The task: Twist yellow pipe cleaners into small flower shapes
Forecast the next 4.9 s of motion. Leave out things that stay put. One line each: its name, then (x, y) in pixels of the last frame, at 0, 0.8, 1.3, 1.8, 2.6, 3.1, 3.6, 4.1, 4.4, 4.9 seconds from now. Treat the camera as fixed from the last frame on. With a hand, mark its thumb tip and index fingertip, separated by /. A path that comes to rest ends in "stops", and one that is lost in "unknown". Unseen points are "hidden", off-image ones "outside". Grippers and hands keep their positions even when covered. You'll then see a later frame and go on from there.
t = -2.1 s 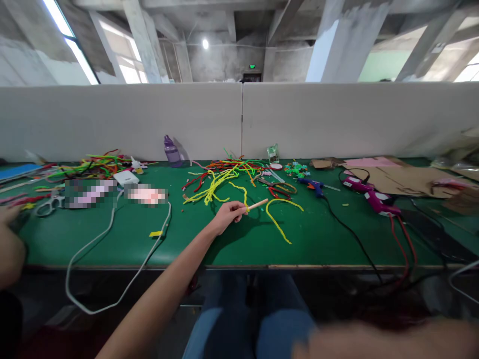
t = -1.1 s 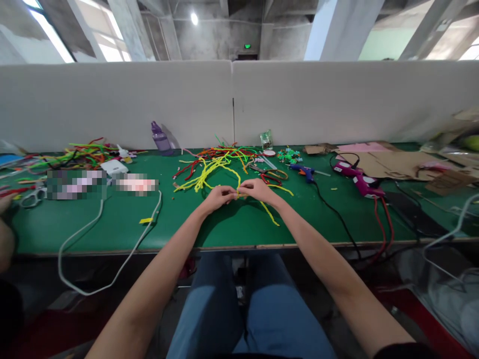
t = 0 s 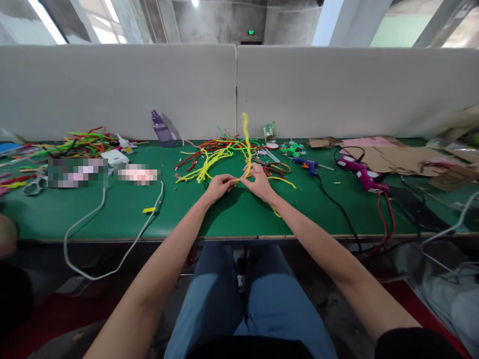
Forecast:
yellow pipe cleaner: (249, 150) (259, 187) (269, 179) (270, 174) (268, 172) (269, 170) (260, 172) (258, 174) (259, 173) (263, 171)
wooden stick: (242, 177) (239, 167) (240, 167) (245, 175) (252, 190) (247, 183) (242, 169) (242, 169) (242, 169) (246, 176)
left hand: (238, 181)/(238, 183) (233, 173)/(233, 176) (232, 174)/(232, 176) (236, 181)/(237, 181) (243, 190)/(242, 191) (242, 184)/(243, 183) (236, 175)/(236, 173) (236, 175)/(237, 171) (235, 175)/(235, 171) (237, 180)/(239, 176)

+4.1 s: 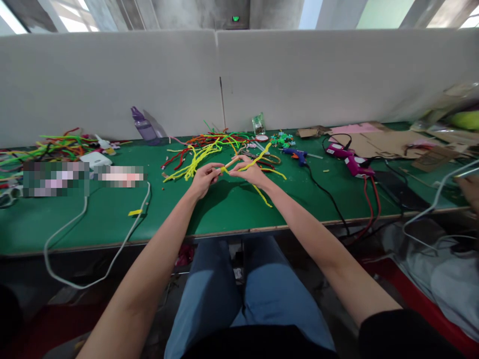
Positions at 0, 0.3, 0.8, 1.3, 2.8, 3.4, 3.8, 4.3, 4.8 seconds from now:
wooden stick: (229, 165) (229, 164) (233, 171) (238, 178) (227, 163) (232, 168) (238, 180) (241, 184) (234, 179)
left hand: (223, 171)/(224, 167) (222, 170)/(222, 167) (224, 176)/(226, 172) (227, 181)/(229, 179) (220, 169)/(221, 166) (223, 173)/(227, 170) (228, 182)/(230, 180) (233, 185)/(233, 185) (229, 180)/(232, 178)

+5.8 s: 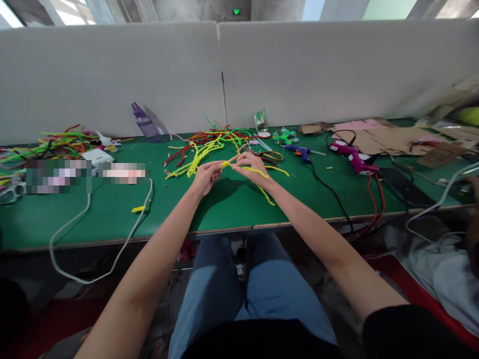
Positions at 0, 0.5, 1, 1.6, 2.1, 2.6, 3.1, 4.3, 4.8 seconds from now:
yellow pipe cleaner: (239, 168) (232, 166) (231, 172) (237, 177) (235, 172) (234, 170) (227, 163) (229, 166) (231, 172)
wooden stick: (231, 161) (233, 162) (237, 171) (242, 179) (237, 173) (235, 169) (231, 159) (234, 162) (237, 170)
left hand: (222, 167)/(225, 163) (223, 168)/(228, 164) (227, 173)/(231, 171) (232, 180)/(236, 176) (232, 176)/(235, 174) (230, 174)/(234, 171) (222, 167)/(226, 164) (226, 168)/(230, 165) (228, 173)/(233, 172)

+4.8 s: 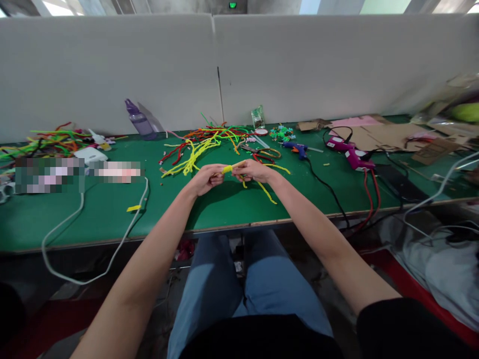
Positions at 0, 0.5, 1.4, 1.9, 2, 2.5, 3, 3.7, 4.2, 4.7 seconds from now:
yellow pipe cleaner: (228, 170) (232, 177) (228, 170) (225, 163) (225, 163) (227, 165) (232, 164) (233, 159) (228, 165) (227, 166)
wooden stick: (234, 168) (238, 175) (233, 167) (230, 158) (231, 159) (232, 161) (225, 168) (228, 168) hidden hidden
left hand: (225, 171)/(230, 169) (228, 177)/(232, 178) (225, 173)/(232, 169) (220, 166)/(226, 161) (221, 167)/(228, 162) (224, 168)/(229, 165) (226, 166)/(227, 165) (222, 167)/(218, 157) (228, 170)/(223, 156) (228, 172)/(224, 157)
right hand: (231, 173)/(233, 176) (240, 175)/(240, 177) (231, 167)/(234, 170) (231, 164)/(234, 167) (230, 165)/(233, 167) (231, 168)/(228, 161) (238, 161)/(238, 161) (237, 161)/(239, 159) (231, 167)/(231, 168) (231, 169)/(229, 172)

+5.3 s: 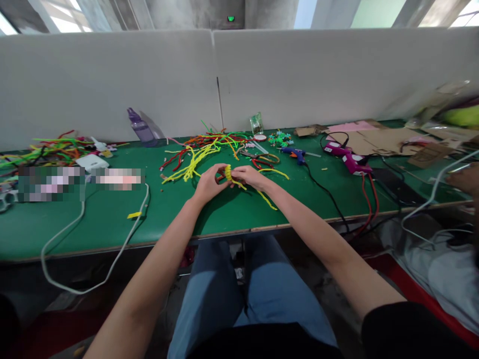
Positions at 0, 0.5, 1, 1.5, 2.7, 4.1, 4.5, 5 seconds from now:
left hand: (230, 181)/(228, 168) (230, 181)/(227, 171) (229, 182)/(228, 173) (232, 182)/(229, 174) (228, 180)/(229, 180) (230, 180)/(228, 182) (226, 178)/(226, 180) (226, 177)/(225, 180)
right hand: (230, 174)/(230, 179) (232, 169)/(230, 169) (231, 171)/(227, 169) (229, 176)/(228, 172) (230, 179)/(228, 177) (232, 179)/(232, 181) (230, 179)/(226, 177) (232, 169)/(231, 171)

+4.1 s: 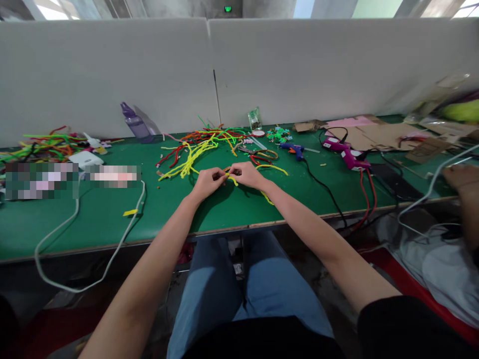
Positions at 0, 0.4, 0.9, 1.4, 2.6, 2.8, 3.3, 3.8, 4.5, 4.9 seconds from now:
right hand: (230, 176)/(230, 177) (228, 175)/(223, 173) (230, 165)/(228, 168) (233, 165)/(233, 163) (230, 174)/(229, 174) (230, 173)/(229, 173) (229, 173)/(231, 172) (230, 175)/(229, 173) (229, 175)/(230, 176) (229, 169)/(229, 172)

